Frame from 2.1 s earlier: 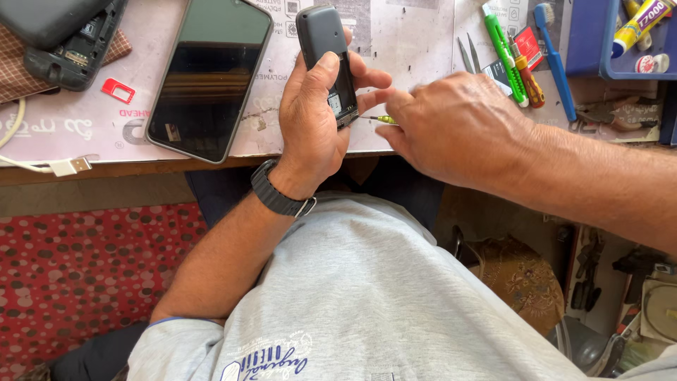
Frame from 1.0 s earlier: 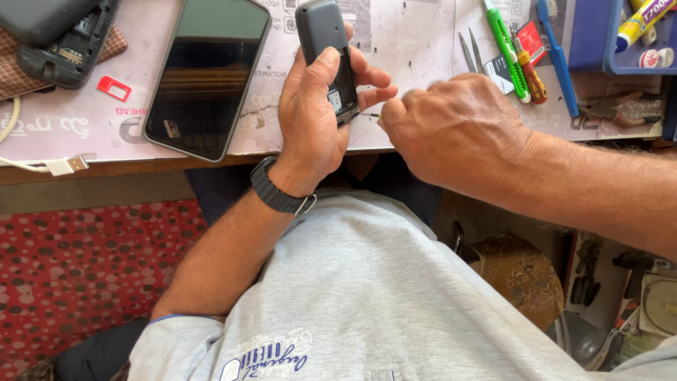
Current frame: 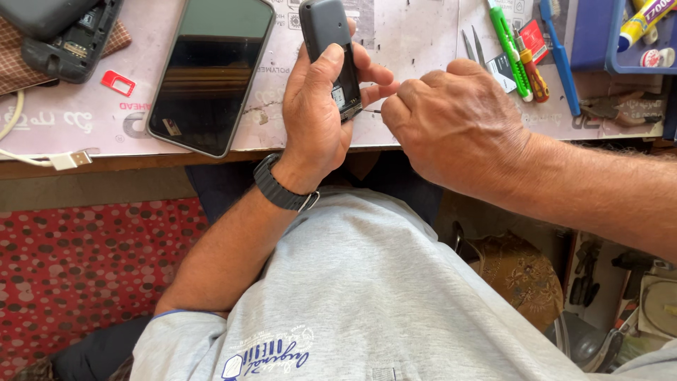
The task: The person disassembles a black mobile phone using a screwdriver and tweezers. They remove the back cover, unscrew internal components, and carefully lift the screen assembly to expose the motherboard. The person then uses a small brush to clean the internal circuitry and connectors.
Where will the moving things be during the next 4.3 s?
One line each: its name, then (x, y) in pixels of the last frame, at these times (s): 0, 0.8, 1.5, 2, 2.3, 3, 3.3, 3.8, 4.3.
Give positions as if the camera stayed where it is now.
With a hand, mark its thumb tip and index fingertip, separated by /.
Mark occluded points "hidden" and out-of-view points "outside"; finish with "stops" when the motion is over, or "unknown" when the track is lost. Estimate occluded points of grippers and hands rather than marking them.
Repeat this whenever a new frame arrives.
black keypad phone without back cover: (331, 58) (328, 59) (323, 58) (331, 54) (379, 40) (349, 40) (326, 41) (322, 42) (333, 59)
yellow-green precision screwdriver: (379, 111) (373, 111) (374, 107) (428, 95) (441, 89) (414, 87) (461, 66) (463, 53) (463, 53)
left hand: (331, 52)/(352, 24) (326, 54)/(348, 25) (320, 52)/(344, 24) (324, 38)/(355, 17) (371, 70)/(384, 37) (347, 32)/(371, 1) (292, 8)/(352, 1) (289, 15)/(342, 1) (299, 19)/(359, 25)
right hand: (403, 117)/(413, 119) (406, 118)/(413, 115) (407, 116)/(413, 118) (414, 106)/(435, 96) (430, 97)/(447, 88) (377, 98)/(392, 87) (457, 81)/(457, 67) (440, 87)/(449, 70) (409, 74)/(414, 60)

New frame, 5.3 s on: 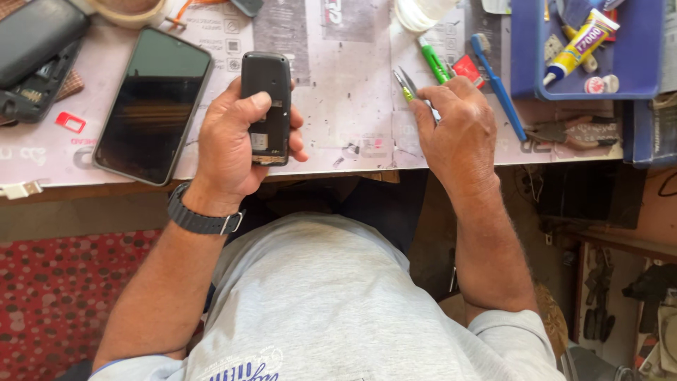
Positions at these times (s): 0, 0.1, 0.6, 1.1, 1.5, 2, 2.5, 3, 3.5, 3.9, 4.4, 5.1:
black keypad phone without back cover: (267, 108) (264, 106) (226, 91) (209, 96) (214, 98) (209, 100) (216, 98) (245, 101) (257, 101) (268, 91) (293, 101) (309, 110)
yellow-green precision screwdriver: (410, 97) (411, 98) (423, 115) stops
left hand: (261, 98)/(283, 84) (256, 93)/(279, 85) (186, 67)/(247, 59) (164, 73)/(228, 60) (170, 75)/(235, 66) (162, 76)/(229, 66) (173, 75)/(236, 66) (213, 83)/(263, 70) (215, 80)/(268, 60) (250, 99)/(244, 45) (296, 117)/(273, 62) (302, 114)/(283, 96)
right hand: (412, 105)/(421, 100) (409, 112)/(420, 108) (364, 112)/(370, 99) (334, 132)/(363, 61) (286, 144)/(315, 53) (302, 127)/(312, 36) (323, 164)/(348, 81) (307, 125)/(303, 96) (286, 131)/(285, 110) (285, 142)/(287, 85) (295, 136)/(285, 58) (312, 140)/(294, 82)

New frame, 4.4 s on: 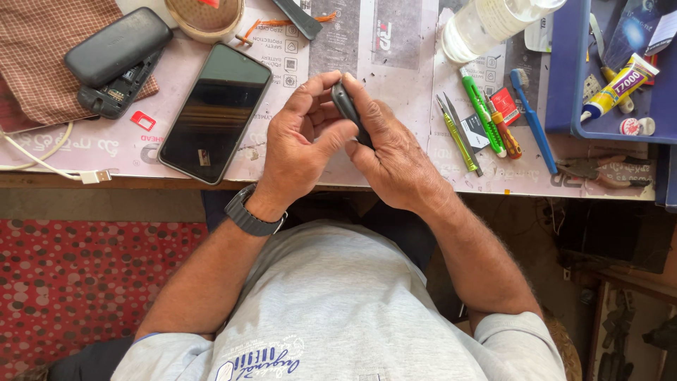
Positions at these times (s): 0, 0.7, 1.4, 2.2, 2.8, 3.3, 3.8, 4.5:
black keypad phone without back cover: (351, 114) (367, 123) (377, 127) (367, 122) (360, 128) (367, 141) (357, 134) (362, 129)
black touchscreen smartphone: (216, 113) (216, 113) (216, 113) (216, 113) (214, 128) (254, 260) (257, 193) hidden
wooden drawer: (196, 185) (196, 185) (196, 185) (192, 205) (203, 251) (203, 251) (203, 251) (206, 187)
left hand: (351, 129)/(337, 78) (361, 127)/(353, 110) (197, 211)/(175, 213) (209, 222)/(220, 215) (235, 166)/(169, 132) (240, 296)/(229, 252) (244, 228)/(216, 205) (215, 203)/(157, 168)
right hand: (348, 145)/(351, 76) (366, 151)/(354, 97) (380, 149)/(381, 89) (369, 141)/(381, 107) (362, 143)/(372, 110) (355, 138)/(364, 107) (350, 141)/(362, 112) (356, 151)/(369, 100)

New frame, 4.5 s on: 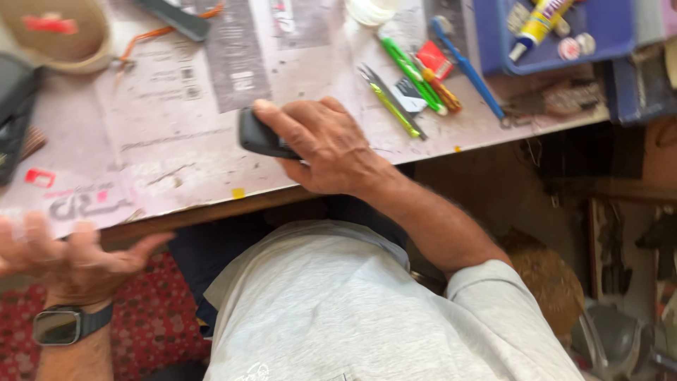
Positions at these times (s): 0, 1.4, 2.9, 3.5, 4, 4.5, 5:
black keypad phone without back cover: (273, 134) (275, 130) (268, 126) (253, 112) (252, 112) (234, 115) (209, 105)
left hand: (164, 239)/(85, 222) (279, 135)/(240, 117) (276, 127)/(239, 115) (242, 114)/(231, 94) (269, 160)/(241, 144) (206, 97)/(216, 90) (124, 112)/(117, 80)
right hand: (281, 156)/(263, 105) (282, 154)/(265, 111) (273, 146)/(256, 108) (266, 151)/(245, 62) (248, 105)/(261, 58) (238, 124)/(234, 72) (237, 131)/(200, 97)

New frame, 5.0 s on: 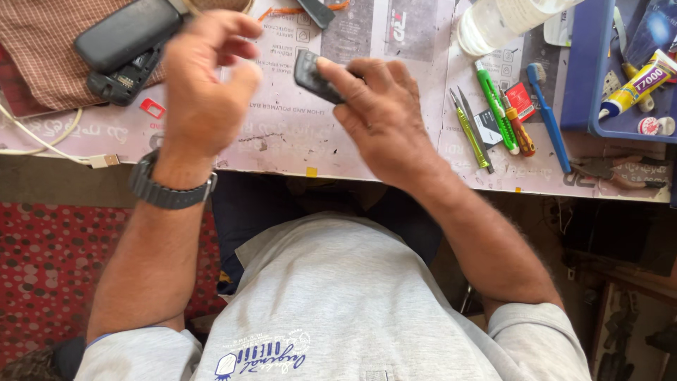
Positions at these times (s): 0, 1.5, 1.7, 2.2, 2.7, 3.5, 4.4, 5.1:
black keypad phone without back cover: (326, 80) (189, 38) (196, 37) (255, 44) (316, 94) (319, 96) (335, 135) (315, 177)
left hand: (253, 66)/(260, 36) (148, 32)/(186, 31) (157, 28)/(188, 20) (224, 52)/(252, 49) (316, 122)/(316, 74) (318, 114)/(322, 87) (313, 109)/(343, 120) (308, 179)/(323, 169)
right hand: (339, 110)/(324, 70) (328, 95)/(322, 103) (286, 144)/(289, 89) (343, 134)/(373, 46) (373, 118)/(405, 20) (378, 144)/(405, 46) (368, 136)/(370, 93) (356, 175)/(349, 146)

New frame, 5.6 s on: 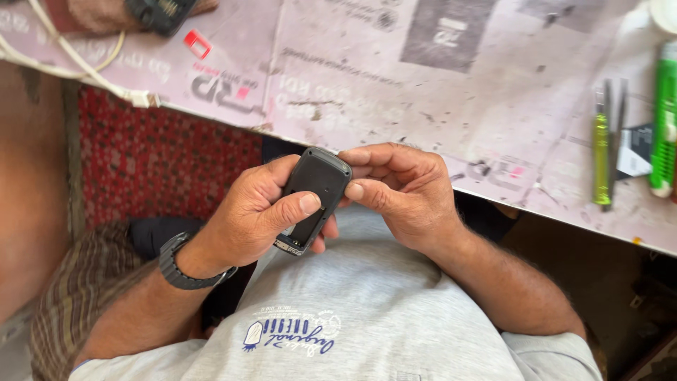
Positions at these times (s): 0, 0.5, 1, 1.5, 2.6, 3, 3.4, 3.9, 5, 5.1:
black keypad phone without back cover: (312, 199) (274, 211) (261, 216) (259, 221) (259, 206) (258, 208) (266, 210) (254, 217) (300, 72) (303, 70)
left hand: (312, 197)/(333, 186) (281, 213)/(286, 205) (268, 219)/(272, 212) (249, 224)/(271, 216) (217, 207)/(276, 214) (214, 214)/(275, 212) (230, 220)/(282, 214) (240, 226)/(273, 215) (297, 85)/(317, 70) (299, 83)/(317, 70)
right hand: (356, 190)/(345, 159) (315, 200)/(302, 185) (300, 203)/(290, 196) (290, 210)/(275, 187) (304, 186)/(294, 161) (303, 182)/(293, 158) (309, 184)/(300, 163) (290, 218)/(286, 181) (541, 68)/(530, 33) (540, 97)/(518, 64)

